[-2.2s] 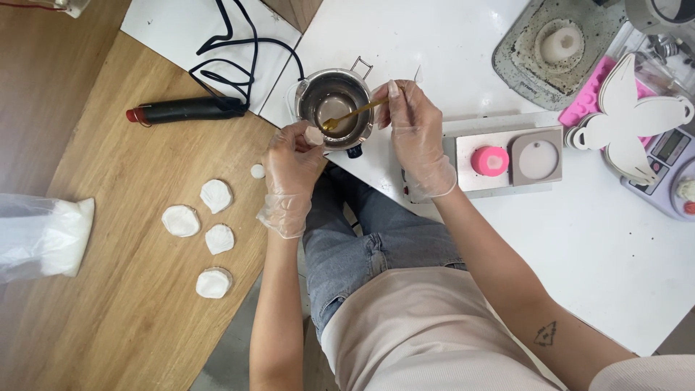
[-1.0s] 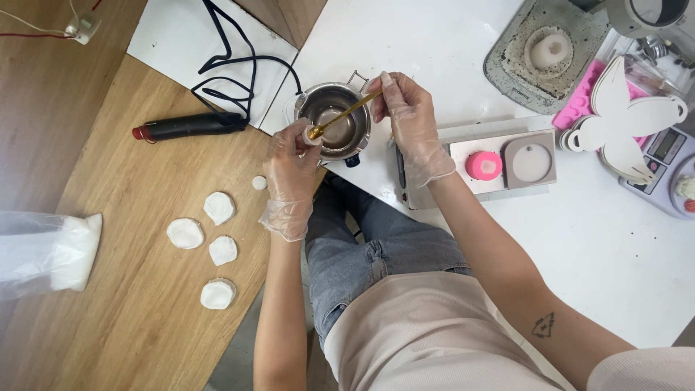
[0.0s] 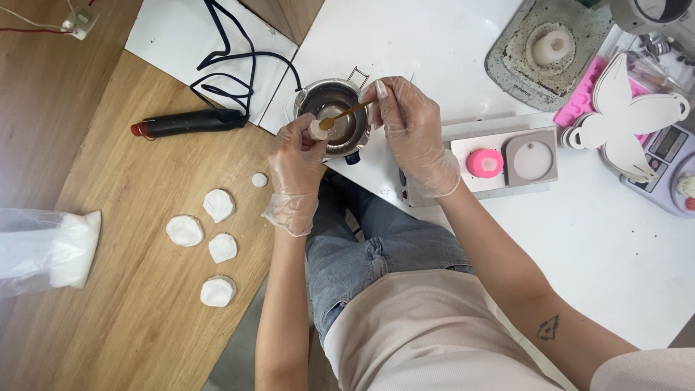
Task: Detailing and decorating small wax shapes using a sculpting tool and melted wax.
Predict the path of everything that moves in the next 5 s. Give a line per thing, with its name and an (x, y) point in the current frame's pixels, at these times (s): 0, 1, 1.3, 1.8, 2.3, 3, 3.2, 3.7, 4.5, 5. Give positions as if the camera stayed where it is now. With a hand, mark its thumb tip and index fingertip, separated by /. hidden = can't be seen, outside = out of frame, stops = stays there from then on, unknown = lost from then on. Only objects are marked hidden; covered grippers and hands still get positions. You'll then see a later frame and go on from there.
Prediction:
long gold spoon: (351, 111) (356, 125) (357, 112) (358, 113) (358, 110) (359, 123) (366, 111) (356, 111) (360, 109) (369, 117)
left hand: (325, 139)/(311, 116) (314, 150)/(304, 126) (325, 149)/(312, 130) (330, 145)/(317, 128) (327, 146)/(314, 128) (319, 150)/(309, 125) (318, 149)/(306, 124) (326, 144)/(313, 122) (329, 140)/(313, 122) (329, 147)/(319, 118)
right hand: (379, 88)/(368, 96) (388, 92)/(376, 106) (398, 78)/(381, 96) (386, 82)/(372, 95) (381, 88)/(372, 97) (391, 92)/(378, 106) (408, 78)/(391, 96) (393, 76)/(377, 92) (386, 94)/(375, 100) (388, 96)/(378, 106)

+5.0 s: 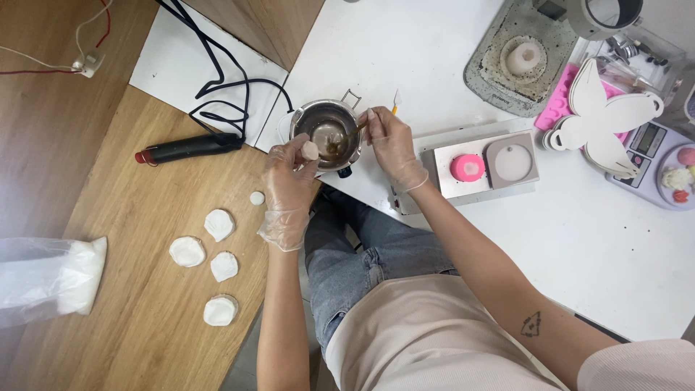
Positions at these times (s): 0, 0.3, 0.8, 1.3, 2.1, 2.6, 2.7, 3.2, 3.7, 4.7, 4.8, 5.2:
long gold spoon: (352, 134) (351, 136) (340, 129) (340, 128) (342, 139) (344, 120) (339, 123) (335, 124) (347, 117) (348, 130) (347, 128) (337, 127)
small round pale wax piece: (309, 150) (301, 153) (312, 154) (313, 153) (301, 149) (303, 150) (304, 149) (307, 147) (304, 145) (303, 150) (301, 154) (294, 160)
left hand: (315, 163)/(305, 137) (310, 164)/(297, 141) (321, 163)/(309, 148) (322, 160)/(310, 147) (306, 159)/(295, 137) (312, 156)/(297, 139) (314, 157)/(298, 138) (319, 157)/(301, 138) (308, 156)/(297, 132) (311, 159)/(297, 139) (310, 164)/(296, 146) (302, 169)/(288, 151)
right hand: (368, 113)/(361, 122) (380, 107)/(369, 120) (370, 99)/(358, 113) (361, 112)/(351, 118) (367, 110)/(357, 123) (380, 86)/(365, 104) (372, 88)/(359, 105) (357, 100)/(349, 109) (372, 100)/(364, 105) (367, 108)/(357, 117) (365, 106)/(356, 116) (356, 104)/(347, 112)

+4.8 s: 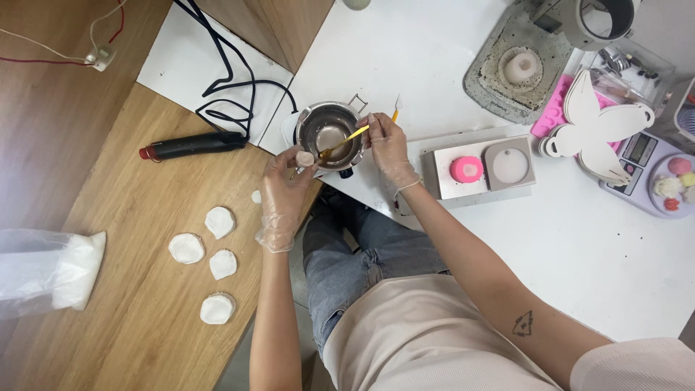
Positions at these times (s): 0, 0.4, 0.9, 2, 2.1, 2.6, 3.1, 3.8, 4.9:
long gold spoon: (351, 137) (341, 135) (343, 135) (330, 137) (331, 136) (319, 148) (352, 127) (351, 137) (336, 157)
small round pale wax piece: (305, 159) (298, 164) (293, 170) (298, 160) (300, 159) (300, 159) (297, 165) (294, 171) (315, 162)
left hand: (313, 169)/(301, 150) (306, 174)/(293, 155) (302, 182)/(284, 162) (310, 170)/(295, 151) (311, 171)/(296, 150) (311, 169)/(295, 151) (311, 175)/(294, 154) (307, 180)/(289, 160) (327, 171)/(311, 151)
right hand: (369, 116)/(359, 126) (360, 113)/(351, 122) (358, 110)/(351, 122) (360, 104)/(348, 118) (360, 103)/(348, 118) (346, 125)/(336, 129) (379, 108)/(368, 115) (382, 108)/(369, 122) (370, 139)/(360, 144)

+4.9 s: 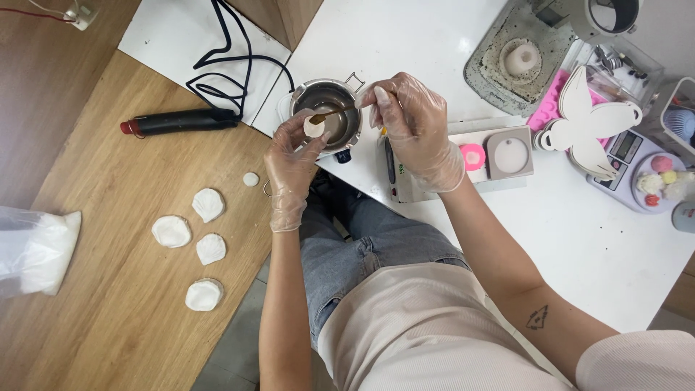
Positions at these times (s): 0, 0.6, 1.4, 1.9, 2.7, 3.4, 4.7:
long gold spoon: (342, 110) (357, 102) (352, 105) (351, 106) (353, 104) (352, 104) (367, 112)
left hand: (326, 136)/(309, 114) (330, 135)/(313, 114) (328, 134)/(314, 113) (332, 135)/(317, 115) (336, 136)/(320, 117) (336, 137)/(318, 116) (314, 126)/(298, 105)
right hand: (379, 90)/(367, 98) (397, 77)/(381, 87) (389, 74)/(376, 87) (385, 78)/(373, 90) (390, 76)/(374, 89) (389, 76)/(373, 90) (415, 86)/(398, 89)

